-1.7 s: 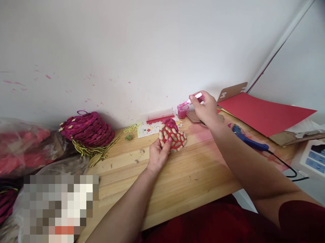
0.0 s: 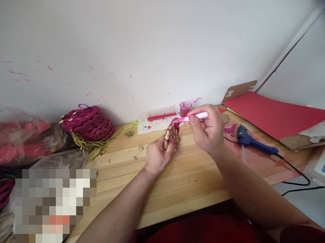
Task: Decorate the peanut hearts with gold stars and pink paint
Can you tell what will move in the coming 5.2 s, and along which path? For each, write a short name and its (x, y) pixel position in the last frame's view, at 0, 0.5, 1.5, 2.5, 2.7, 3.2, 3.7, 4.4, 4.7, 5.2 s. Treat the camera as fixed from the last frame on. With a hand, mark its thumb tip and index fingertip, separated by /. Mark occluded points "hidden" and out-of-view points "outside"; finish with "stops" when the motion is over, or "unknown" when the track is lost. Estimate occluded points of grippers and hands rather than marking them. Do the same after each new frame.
red peanut-covered heart: (172, 136) (173, 136) (173, 135) (174, 140) (175, 141) (176, 142) (177, 143) (177, 142) (176, 142) (174, 139)
white and pink paintbrush: (189, 118) (189, 119) (187, 123) (182, 124) stops
right hand: (191, 116)/(189, 118) (192, 116)/(190, 117) (187, 122)/(186, 122) (183, 123)/(183, 124) (182, 123)/(182, 124) (182, 122)/(182, 124) (181, 122)/(181, 124) (182, 120)/(181, 122) (181, 121)/(180, 123) (183, 119)/(183, 121)

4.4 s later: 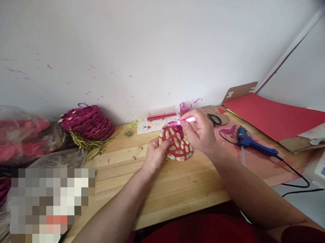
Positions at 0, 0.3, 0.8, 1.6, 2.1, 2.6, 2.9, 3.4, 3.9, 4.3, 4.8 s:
left hand: (175, 139)/(173, 143) (174, 139)/(174, 143) (172, 141)/(169, 147) (172, 140)/(168, 148) (173, 140)/(171, 144) (174, 140)/(171, 143) (174, 139)/(173, 142) (175, 138)/(171, 142) stops
right hand: (181, 121)/(180, 123) (181, 121)/(180, 123) (183, 120)/(183, 121) (180, 124)/(181, 125) (188, 113)/(187, 116) (186, 115)/(185, 118) (183, 117)/(183, 120) (183, 118)/(182, 120) (182, 118)/(181, 120) (179, 121)/(179, 123) (183, 117)/(181, 120)

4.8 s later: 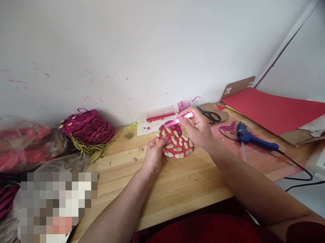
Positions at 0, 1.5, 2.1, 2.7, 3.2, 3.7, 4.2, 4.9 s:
white and pink paintbrush: (178, 120) (177, 122) (181, 117) (181, 117) (181, 118) (184, 115) stops
right hand: (180, 116)/(179, 119) (178, 118)/(177, 120) (182, 113)/(182, 115) (182, 113)/(182, 116) (183, 113)/(182, 115) (185, 111)/(185, 114) stops

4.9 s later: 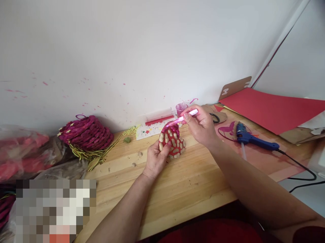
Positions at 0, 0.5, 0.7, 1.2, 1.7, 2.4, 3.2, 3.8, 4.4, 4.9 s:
white and pink paintbrush: (181, 119) (183, 118) (183, 118) (184, 118) (185, 117) (184, 118) (192, 97) (183, 104) (190, 102) (184, 122)
right hand: (184, 113)/(183, 116) (184, 112)/(185, 115) (184, 113)/(184, 116) (185, 112)/(186, 116) (186, 110)/(187, 114) (184, 111)/(186, 114) (191, 90)/(193, 94) (179, 106)/(184, 106) (189, 93)/(190, 101) (186, 117)/(185, 119)

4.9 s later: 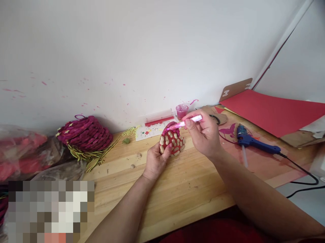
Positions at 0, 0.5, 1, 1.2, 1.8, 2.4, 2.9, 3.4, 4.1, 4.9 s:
white and pink paintbrush: (184, 124) (184, 122) (186, 121) (186, 122) (186, 121) (186, 120) (185, 121) (180, 125) (181, 126) (177, 131)
left hand: (172, 145)/(171, 147) (172, 145)/(170, 149) (173, 145)/(171, 150) (172, 146)/(171, 150) (173, 145)/(172, 147) (174, 144)/(173, 147) (173, 144)/(173, 146) (172, 143)/(171, 145) (170, 146)/(166, 153) (170, 146)/(164, 152)
right hand: (186, 118)/(185, 120) (186, 117)/(185, 120) (188, 115)/(187, 118) (188, 117)/(186, 119) (189, 116)/(187, 118) (190, 114)/(189, 116) (187, 116)/(186, 119) (182, 122)/(181, 124) (181, 124)/(181, 127) (177, 129)/(176, 132)

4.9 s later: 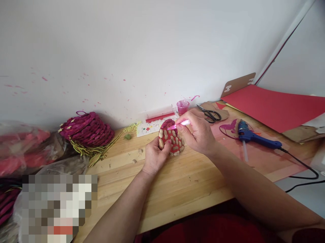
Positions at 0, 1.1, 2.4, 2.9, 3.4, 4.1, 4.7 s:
white and pink paintbrush: (178, 126) (182, 120) (173, 127) (173, 130) stops
right hand: (178, 124)/(177, 127) (183, 116)/(183, 118) (173, 128)/(172, 130) (172, 130)/(171, 133) stops

